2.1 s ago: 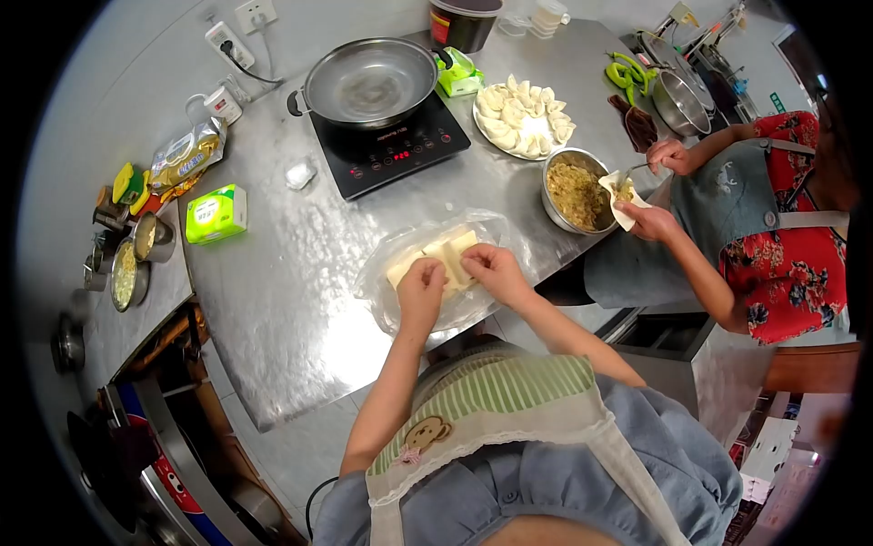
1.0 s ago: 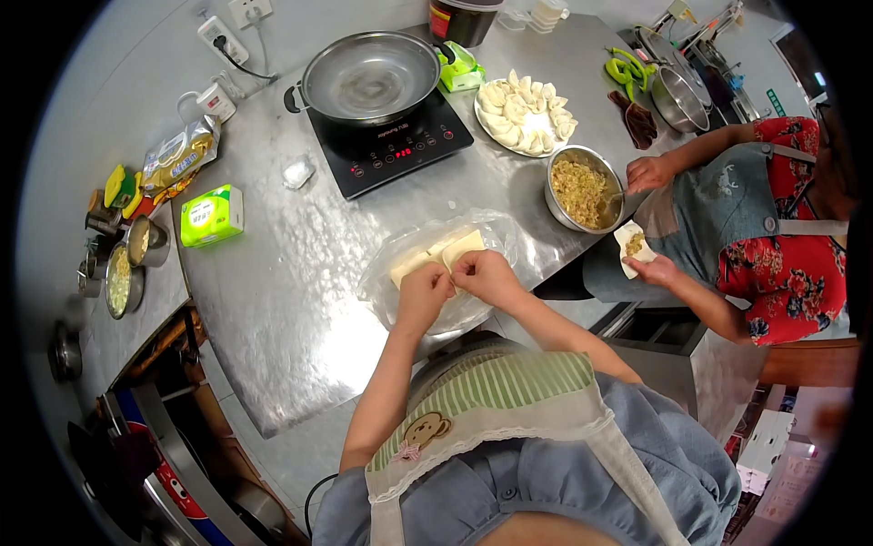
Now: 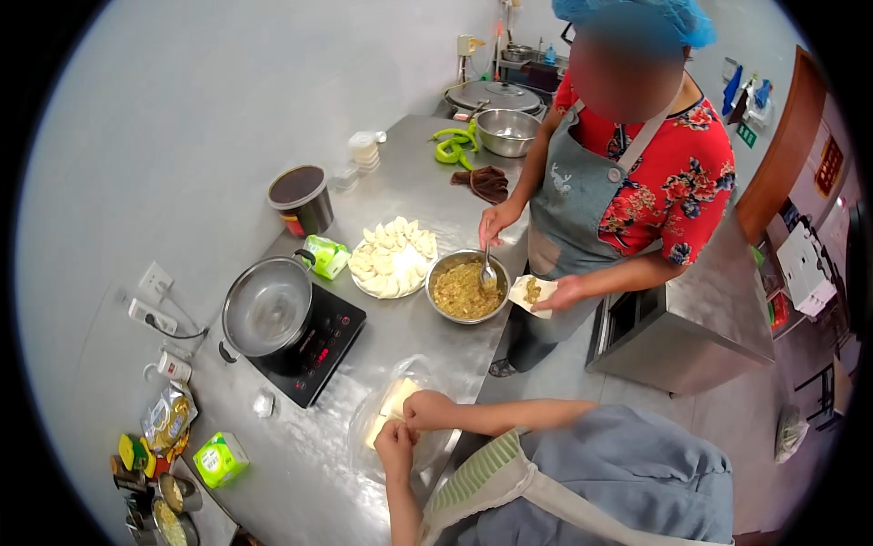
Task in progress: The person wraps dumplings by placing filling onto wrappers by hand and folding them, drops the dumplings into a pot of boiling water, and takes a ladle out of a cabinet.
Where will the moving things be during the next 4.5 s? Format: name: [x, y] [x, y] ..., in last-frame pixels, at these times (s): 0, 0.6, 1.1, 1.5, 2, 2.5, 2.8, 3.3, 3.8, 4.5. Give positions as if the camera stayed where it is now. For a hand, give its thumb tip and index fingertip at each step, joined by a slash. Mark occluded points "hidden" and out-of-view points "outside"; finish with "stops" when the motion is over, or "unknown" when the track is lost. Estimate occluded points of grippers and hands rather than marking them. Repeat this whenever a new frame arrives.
square dumpling wrapper: [401, 400] [400, 402] [402, 401] [405, 397] [407, 397] [404, 402] [413, 405] [464, 343] [460, 379] [496, 376]
metal spoon: [487, 268] [487, 268] [487, 268] [487, 268] [487, 268] [487, 268] [487, 268] [487, 268] [487, 268] [508, 280]
left hand: [403, 426]/[410, 430] [401, 425]/[405, 429] [402, 425]/[406, 427] [410, 419]/[414, 428] [409, 422]/[412, 426] [410, 423]/[414, 425] [403, 426]/[399, 429] [398, 426]/[385, 420] [430, 385]/[447, 368] [481, 376]/[481, 357]
right hand: [410, 423]/[415, 420] [410, 423]/[413, 421] [412, 421]/[413, 421] [413, 416]/[412, 414] [417, 416]/[417, 417] [411, 417]/[416, 417] [420, 404]/[424, 403] [467, 335]/[469, 333] [473, 332]/[470, 332] [512, 264]/[509, 268]

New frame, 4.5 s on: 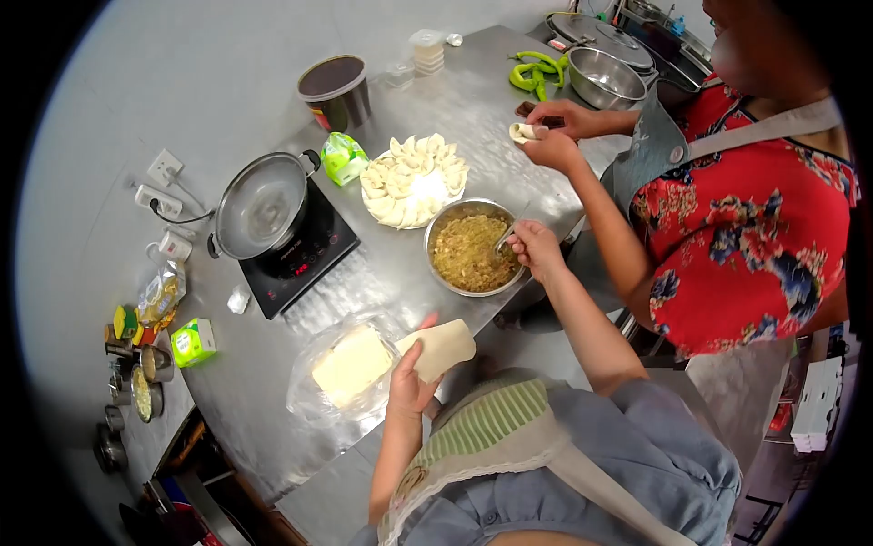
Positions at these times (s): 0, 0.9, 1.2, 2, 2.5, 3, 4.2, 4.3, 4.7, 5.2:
square dumpling wrapper: [439, 348] [452, 315] [447, 318] [451, 313] [450, 309] [447, 308] [459, 265] [458, 265] [451, 267] [438, 265]
metal spoon: [503, 242] [484, 239] [469, 258] [467, 273] [477, 274] [492, 259] [481, 248] [481, 251] [488, 256] [481, 233]
left hand: [418, 342]/[435, 319] [436, 308]/[452, 297] [432, 311]/[448, 299] [437, 304]/[452, 293] [435, 299]/[451, 289] [432, 298]/[447, 286] [436, 250]/[456, 245] [435, 251]/[457, 244] [432, 252]/[454, 243] [420, 258]/[434, 248]
right hand: [517, 225]/[513, 229] [493, 254]/[487, 240] [486, 277]/[480, 262] [483, 286]/[472, 275] [494, 285]/[486, 278] [506, 259]/[499, 258] [521, 235]/[507, 235] [519, 238]/[509, 238] [518, 242]/[511, 243] [511, 218]/[502, 222]

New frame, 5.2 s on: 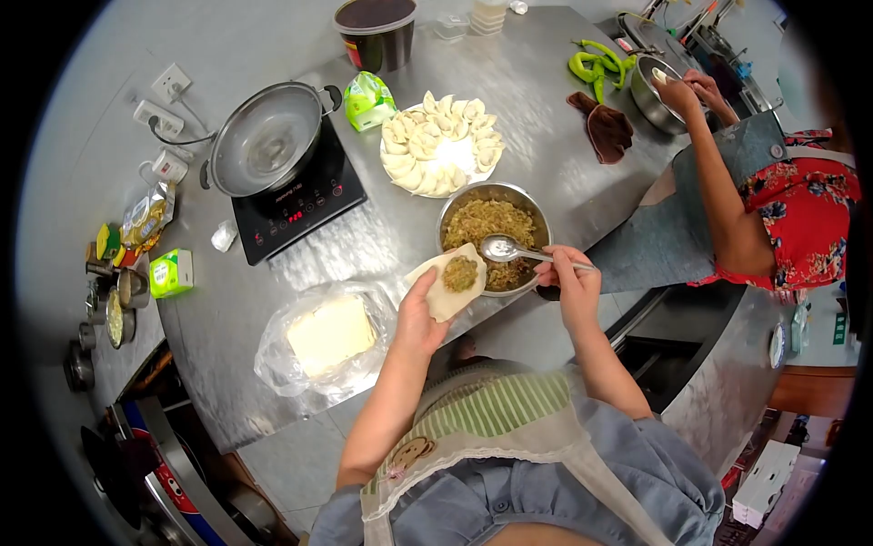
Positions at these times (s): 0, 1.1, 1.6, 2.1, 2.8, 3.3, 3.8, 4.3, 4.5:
square dumpling wrapper: [453, 280] [363, 352] [331, 365] [329, 354] [327, 345] [334, 342] [337, 339] [338, 350] [344, 351]
left hand: [434, 269]/[454, 254] [330, 343]/[356, 316] [319, 349]/[345, 330] [313, 349]/[338, 322] [316, 345]/[333, 317] [325, 337]/[337, 313] [343, 346]/[345, 315] [333, 355]/[331, 313] [333, 355]/[336, 319]
right hand: [559, 252]/[545, 251] [394, 332]/[390, 329] [341, 378]/[332, 366] [334, 366]/[341, 338] [343, 355]/[339, 327] [356, 350]/[352, 326] [368, 359]/[349, 339] [359, 359]/[358, 356] [365, 358]/[364, 352]

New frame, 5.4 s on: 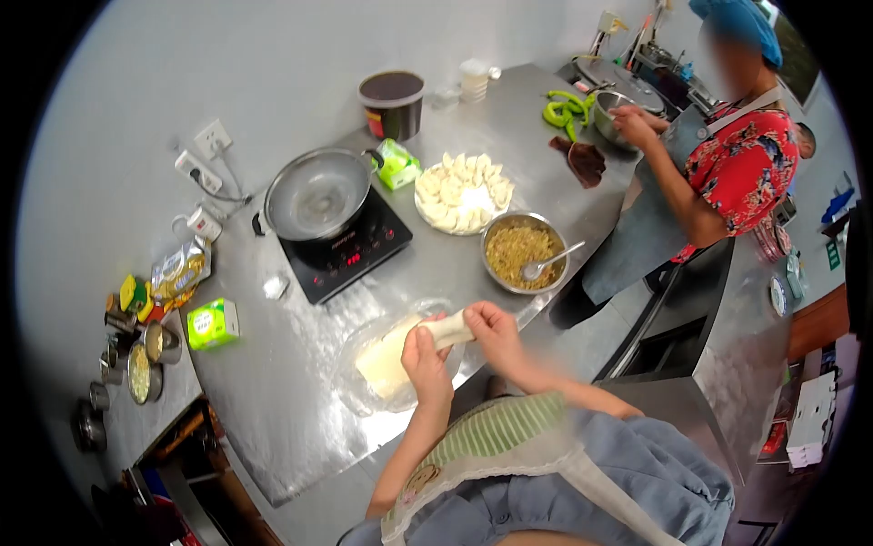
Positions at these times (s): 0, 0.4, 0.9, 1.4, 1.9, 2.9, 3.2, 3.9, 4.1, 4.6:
square dumpling wrapper: [446, 330] [448, 329] [447, 334] [449, 337] [452, 333] [437, 315] [432, 314] [410, 321] [404, 330] [373, 350]
left hand: [420, 327]/[433, 318] [421, 321]/[434, 312] [419, 327]/[432, 319] [420, 329]/[431, 322] [427, 335]/[421, 313] [417, 317]/[423, 308] [414, 318]/[415, 316] [405, 326]/[402, 317] [396, 335]/[397, 325] [376, 361]/[373, 354]
right hand: [468, 311]/[461, 317] [467, 310]/[464, 314] [462, 317]/[466, 322] [464, 321]/[468, 325] [481, 309]/[471, 318] [454, 297]/[435, 299] [445, 304]/[436, 302] [430, 326]/[418, 312] [423, 337]/[411, 322] [398, 362]/[379, 344]

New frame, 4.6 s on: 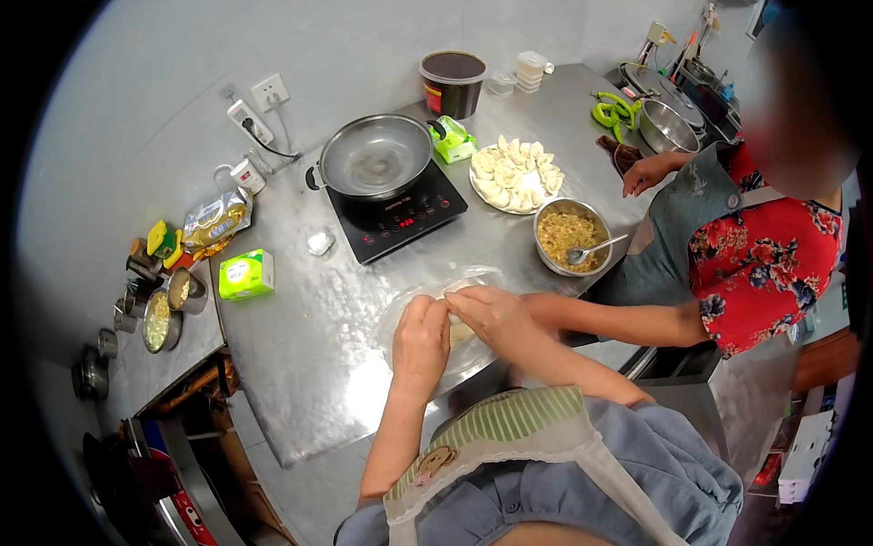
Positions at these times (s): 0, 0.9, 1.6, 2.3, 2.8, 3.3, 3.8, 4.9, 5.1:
square dumpling wrapper: [443, 300] [450, 311] [442, 305] [542, 177] [542, 183] hidden hidden hidden hidden
left hand: [444, 311]/[444, 304] [450, 325]/[441, 301] [437, 319]/[415, 296] [442, 323]/[435, 318] [443, 327]/[436, 323] [430, 335]/[423, 322] [447, 321]/[438, 323] [426, 317]/[427, 315] [441, 320]/[446, 320]
right hand: [464, 315]/[451, 295] [461, 314]/[464, 316] [457, 308]/[448, 293] [543, 181]/[547, 178] [543, 190]/[545, 186] [513, 193]/[511, 193] [452, 331]/[451, 324] stops

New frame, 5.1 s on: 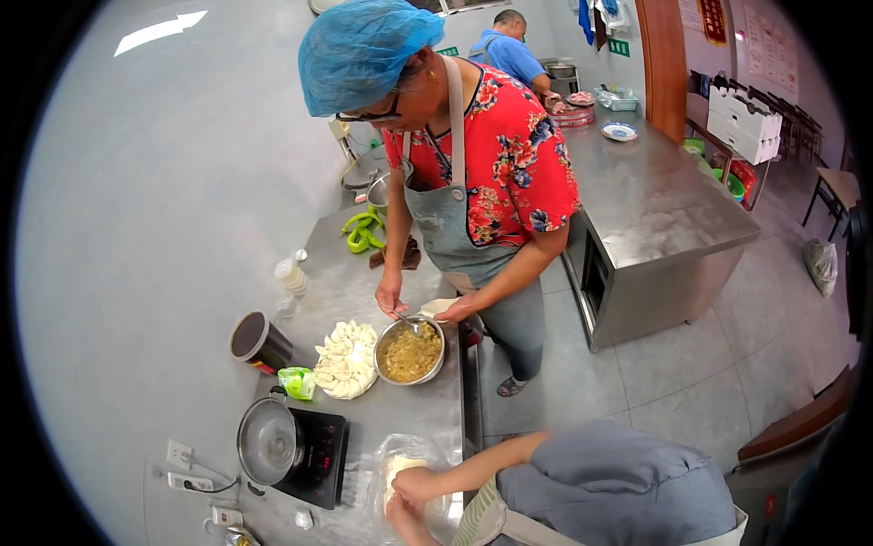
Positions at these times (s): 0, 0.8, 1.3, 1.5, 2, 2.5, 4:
square dumpling wrapper: [402, 471] [399, 475] [399, 476] [400, 476] [394, 474] [389, 476] [384, 477]
left hand: [396, 495]/[401, 491] [401, 498]/[405, 497] [405, 498]/[407, 498] [405, 498]/[407, 498] [400, 492]/[400, 489] [396, 489]/[393, 484] [374, 494]/[386, 477]
right hand: [405, 495]/[404, 493] [411, 497]/[412, 491] [412, 494]/[414, 491] [413, 494]/[415, 492] [406, 487]/[408, 486] [399, 482]/[404, 479] [374, 451]/[379, 456]

